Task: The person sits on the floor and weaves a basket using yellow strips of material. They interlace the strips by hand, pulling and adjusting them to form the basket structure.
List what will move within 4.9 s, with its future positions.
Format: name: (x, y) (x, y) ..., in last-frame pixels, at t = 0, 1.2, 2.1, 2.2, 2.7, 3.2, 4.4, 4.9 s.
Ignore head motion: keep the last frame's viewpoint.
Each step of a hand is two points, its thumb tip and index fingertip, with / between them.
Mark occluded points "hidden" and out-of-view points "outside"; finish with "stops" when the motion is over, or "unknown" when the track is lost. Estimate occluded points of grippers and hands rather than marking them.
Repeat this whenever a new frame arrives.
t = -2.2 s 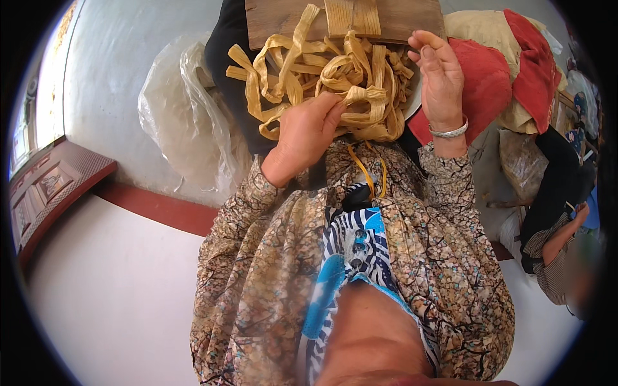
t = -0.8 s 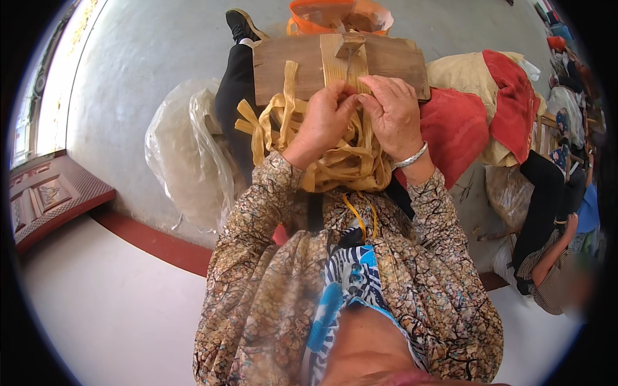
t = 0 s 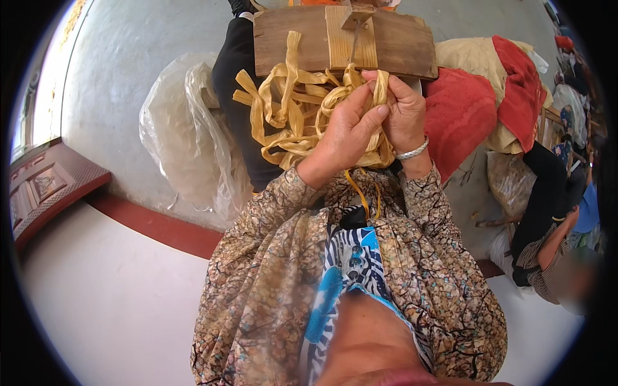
yellow strip: (380, 89) (366, 100) (371, 149) (376, 145) (376, 129) (337, 92) (333, 96) (338, 97)
left hand: (385, 106)/(387, 88) (363, 104)/(359, 100) (350, 154)/(354, 148) (354, 154)/(356, 147) (362, 142)/(353, 140) (336, 109)/(342, 123) (306, 82)/(321, 86) (331, 111)/(329, 105)
right hand: (371, 86)/(367, 72) (369, 108)/(362, 101) (376, 154)/(375, 145) (374, 154)/(372, 144) (382, 129)/(378, 125) (381, 103)/(379, 82) (352, 99)/(346, 91) (345, 109)/(343, 102)

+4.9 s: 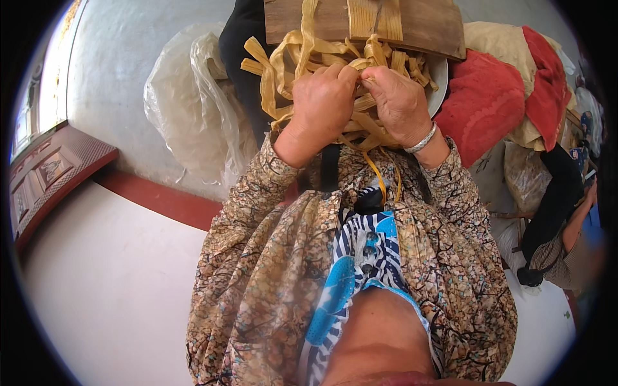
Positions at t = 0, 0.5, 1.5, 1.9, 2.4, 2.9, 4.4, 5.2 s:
yellow strip: (360, 69) (371, 75) (367, 77) (366, 76) (369, 85) (373, 107) (401, 115) (390, 151)
left hand: (351, 83)/(350, 77) (365, 81)/(364, 73) (359, 79)/(357, 70) (352, 81)/(350, 71) (369, 92)/(363, 92) (356, 100)/(351, 109) (387, 124)/(391, 108) (363, 161)/(361, 151)
right hand: (367, 83)/(366, 75) (380, 65)/(373, 62) (367, 83)/(367, 71) (383, 82)/(368, 68) (379, 92)/(374, 84) (388, 119)/(389, 100) (408, 123)/(399, 106) (406, 150)/(404, 143)

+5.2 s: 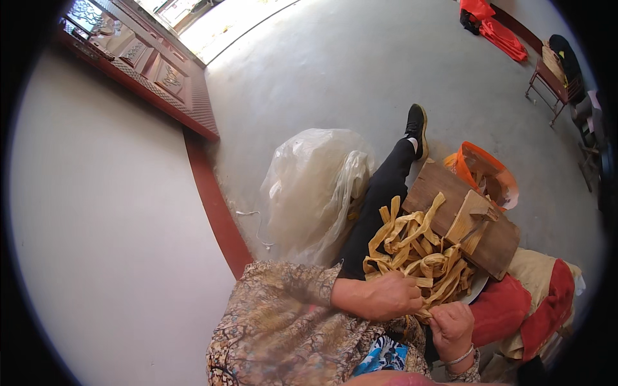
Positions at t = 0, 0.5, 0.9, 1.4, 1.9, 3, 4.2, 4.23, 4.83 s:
yellow strip: (424, 313) (431, 308) (446, 288) (461, 253) (473, 226) hidden hidden hidden hidden
yellow strip: hidden hidden hidden hidden hidden (406, 205) (441, 293) (440, 293) (419, 301)
left hand: (405, 310)/(408, 303) (406, 304)/(414, 302) (435, 284)/(437, 282) (451, 251)/(454, 247) (467, 220)/(468, 216) (424, 226)/(419, 222) (430, 297)/(426, 301) (430, 296)/(426, 300) (437, 275)/(436, 275)
right hand: (432, 317)/(435, 312) (439, 318)/(444, 309) (452, 296)/(448, 290) (472, 259)/(470, 254) (482, 232)/(480, 229) (447, 273)/(451, 268) (458, 293)/(452, 281) (457, 293)/(451, 282) (417, 313)/(419, 314)

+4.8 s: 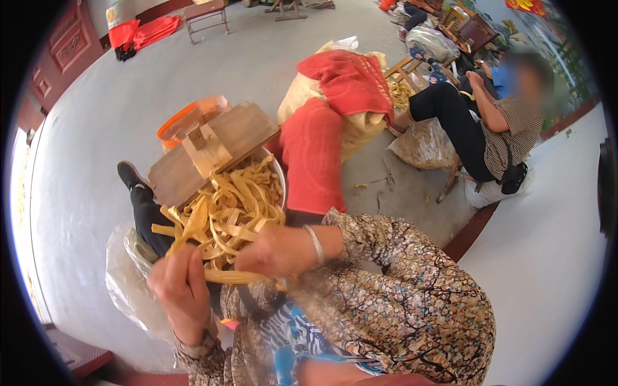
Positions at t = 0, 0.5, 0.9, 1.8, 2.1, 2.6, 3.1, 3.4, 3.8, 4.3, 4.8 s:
yellow strip: (224, 276) (244, 184) (244, 197) (236, 193) (238, 201) (235, 214) (245, 231) (239, 221) (203, 169) (184, 171) (226, 193)
left hand: (192, 252)/(195, 251) (251, 194)/(253, 185) (241, 216)/(235, 207) (238, 199)/(233, 204) (229, 204)/(243, 211) (227, 233)/(224, 235) (232, 244)/(231, 242) (233, 229)/(234, 226) (189, 176)/(194, 174) (176, 172)/(174, 173) (218, 192)/(232, 200)
right hand: (245, 277)/(251, 270) (236, 187)/(231, 174) (240, 199)/(241, 197) (239, 201)/(233, 197) (241, 197)/(234, 194) (244, 216)/(236, 198) (260, 230)/(264, 220) (242, 221)/(239, 217) (219, 157)/(217, 157) (232, 150)/(229, 147) (215, 162)/(224, 161)

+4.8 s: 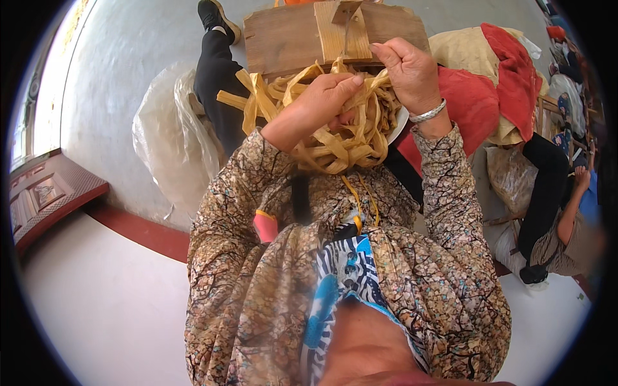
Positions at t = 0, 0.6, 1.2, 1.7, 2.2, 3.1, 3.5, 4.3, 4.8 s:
yellow strip: (365, 85) (395, 93) (368, 97) (361, 114) (368, 98) (382, 170) (371, 142) (368, 104) (365, 87)
left hand: (360, 78)/(364, 95) (390, 107)/(394, 104) (344, 113)/(346, 99) (349, 119)/(359, 98) (361, 102)/(371, 109) (430, 302)/(446, 286) (409, 342)/(423, 314) (334, 115)/(334, 113) (350, 92)/(350, 95)
right hand: (374, 49)/(380, 56) (380, 84)/(371, 73) (361, 99)/(360, 92) (362, 112)/(351, 108) (368, 108)/(368, 100) (512, 281)/(518, 269) (447, 249)/(453, 215) (429, 84)/(418, 67) (380, 80)/(370, 79)

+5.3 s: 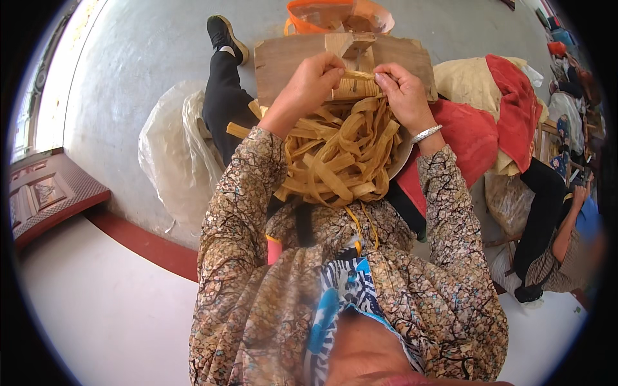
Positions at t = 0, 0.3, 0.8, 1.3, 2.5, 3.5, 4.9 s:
yellow strip: (358, 75) (352, 79) (373, 112) (345, 223) (378, 130) (367, 154) (365, 136)
left hand: (340, 72)/(339, 74) (343, 71)/(339, 67) (374, 132)/(370, 132) (326, 240)/(339, 219) (380, 147)/(384, 139) (353, 161)/(363, 140) (350, 148)/(349, 140)
right hand: (378, 76)/(375, 75) (372, 80)/(370, 77) (369, 129)/(377, 111) (346, 196)/(348, 193) (368, 133)/(367, 113) (364, 148)/(348, 151) (402, 124)/(390, 106)

